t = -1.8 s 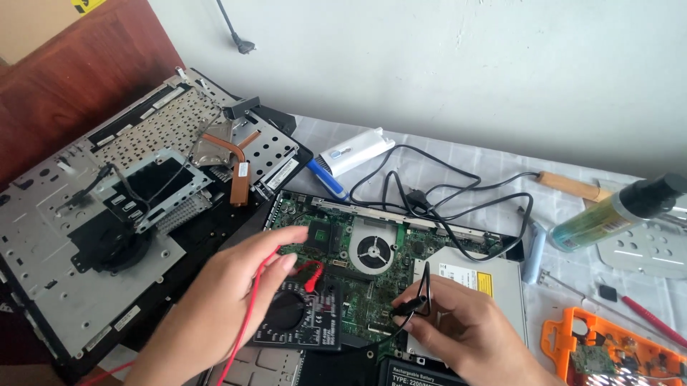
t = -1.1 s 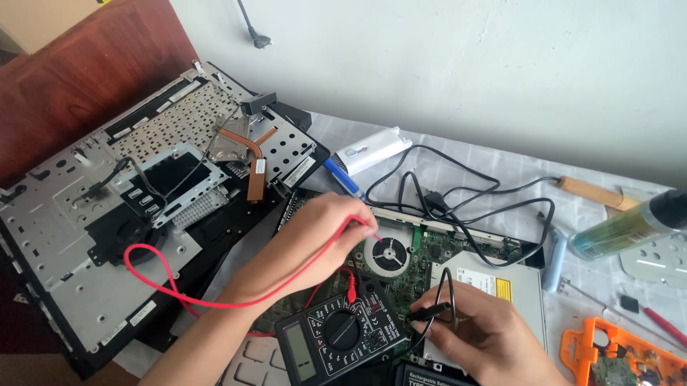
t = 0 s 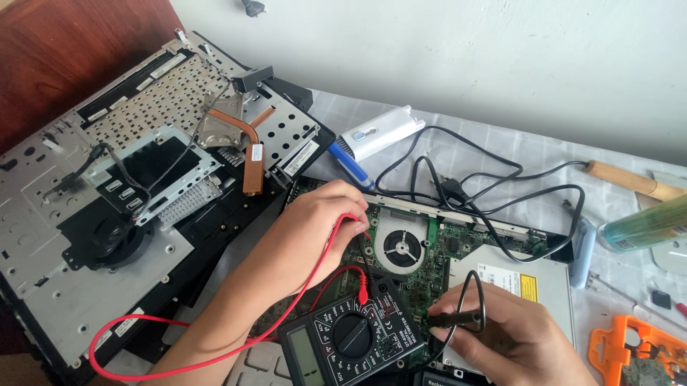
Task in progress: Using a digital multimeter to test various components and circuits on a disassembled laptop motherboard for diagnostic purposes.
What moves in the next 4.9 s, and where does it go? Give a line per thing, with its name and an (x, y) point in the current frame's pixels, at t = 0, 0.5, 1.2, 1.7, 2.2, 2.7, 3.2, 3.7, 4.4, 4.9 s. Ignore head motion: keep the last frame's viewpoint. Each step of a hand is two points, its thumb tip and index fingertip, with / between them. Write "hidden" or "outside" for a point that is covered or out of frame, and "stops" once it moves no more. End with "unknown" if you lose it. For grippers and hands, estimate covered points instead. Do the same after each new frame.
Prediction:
red test probe with lead: (349, 218) (348, 219) (350, 220) (350, 219) (350, 219) (356, 209) (346, 200) (349, 208) (352, 219) (351, 221)
left hand: (363, 223)/(363, 229) (364, 225)/(361, 234) (364, 226)/(362, 233) (365, 226)/(364, 231) (365, 226)/(363, 233) (367, 211)/(367, 219) (357, 197)/(354, 205) (358, 206)/(364, 206) (356, 218)/(357, 219) (359, 219)/(357, 220)

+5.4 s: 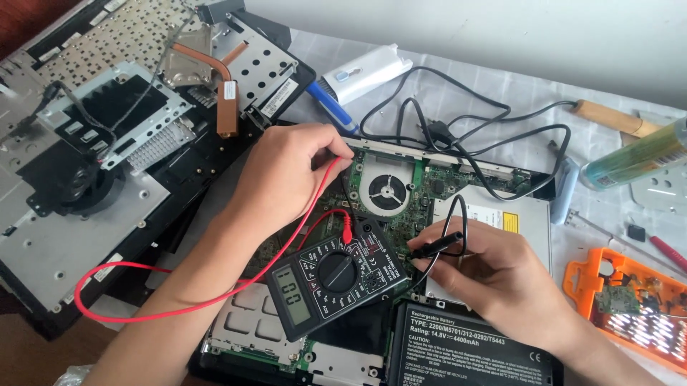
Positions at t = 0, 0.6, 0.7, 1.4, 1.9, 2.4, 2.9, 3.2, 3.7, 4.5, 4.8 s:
black digital multimeter: (337, 276) (337, 276) (337, 276) (337, 276) (337, 276) (336, 273) (331, 265) (328, 265) (330, 268) (330, 268) (316, 260)
red test probe with lead: (336, 160) (335, 158) (336, 159) (336, 158) (335, 157) (336, 157) (333, 144) (336, 147) (339, 142) (324, 347) (310, 320)
black test probe with lead: (437, 246) (437, 244) (437, 245) (439, 248) (437, 268) (450, 291) (441, 309) (449, 315) (452, 259) (462, 250) (455, 250)
left hand: (344, 160)/(340, 164) (342, 159)/(338, 161) (343, 160)/(339, 161) (345, 158)/(338, 161) (345, 157)/(337, 160) (345, 157)/(338, 160) (351, 144)/(347, 150) (352, 146)/(347, 151) (356, 141)/(355, 140) (335, 353)/(348, 350) (311, 311)/(312, 326)
right hand: (424, 266)/(413, 255) (425, 265)/(414, 256) (425, 266)/(414, 257) (422, 269)/(401, 256) (421, 280)/(400, 258) (402, 299)/(399, 269) (391, 296)/(393, 274) (394, 293)/(393, 265) (428, 276)/(413, 253) (431, 285)/(437, 263) (428, 275)/(423, 256)

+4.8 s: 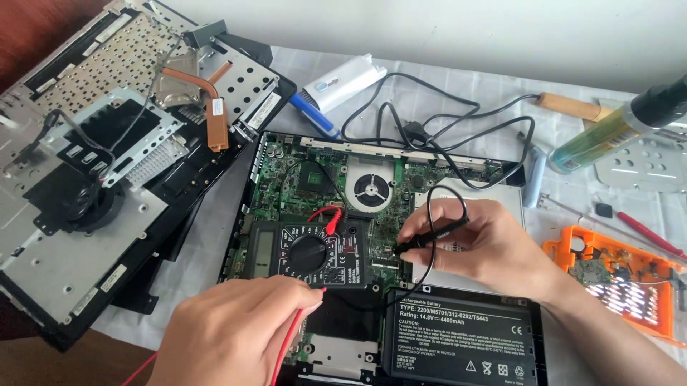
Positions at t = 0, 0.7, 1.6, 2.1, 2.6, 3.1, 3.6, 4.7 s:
black digital multimeter: (306, 254) (307, 254) (326, 222) (319, 223) stops
red test probe with lead: (303, 308) (292, 226) (298, 223) (332, 240) (353, 286) (353, 283) (353, 284) (305, 286)
left hand: (303, 300)/(305, 313) (315, 303)/(309, 208) (321, 263)/(312, 203) (350, 249)/(361, 241) (347, 285)/(358, 284) (359, 276)/(346, 288) (357, 278)/(348, 288) (308, 279)/(310, 289)

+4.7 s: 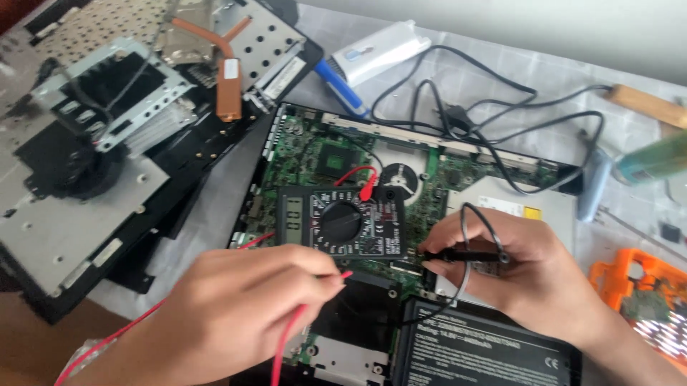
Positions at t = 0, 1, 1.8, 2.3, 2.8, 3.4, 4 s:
red test probe with lead: (319, 294) (293, 282) (295, 282) (297, 279) (298, 280) (299, 281) (308, 283)
left hand: (323, 285)/(324, 297) (309, 271)/(266, 309) (304, 273)/(263, 313) (301, 276)/(291, 292) (295, 273)/(295, 288) (299, 276)/(297, 287) (306, 275)/(318, 276)

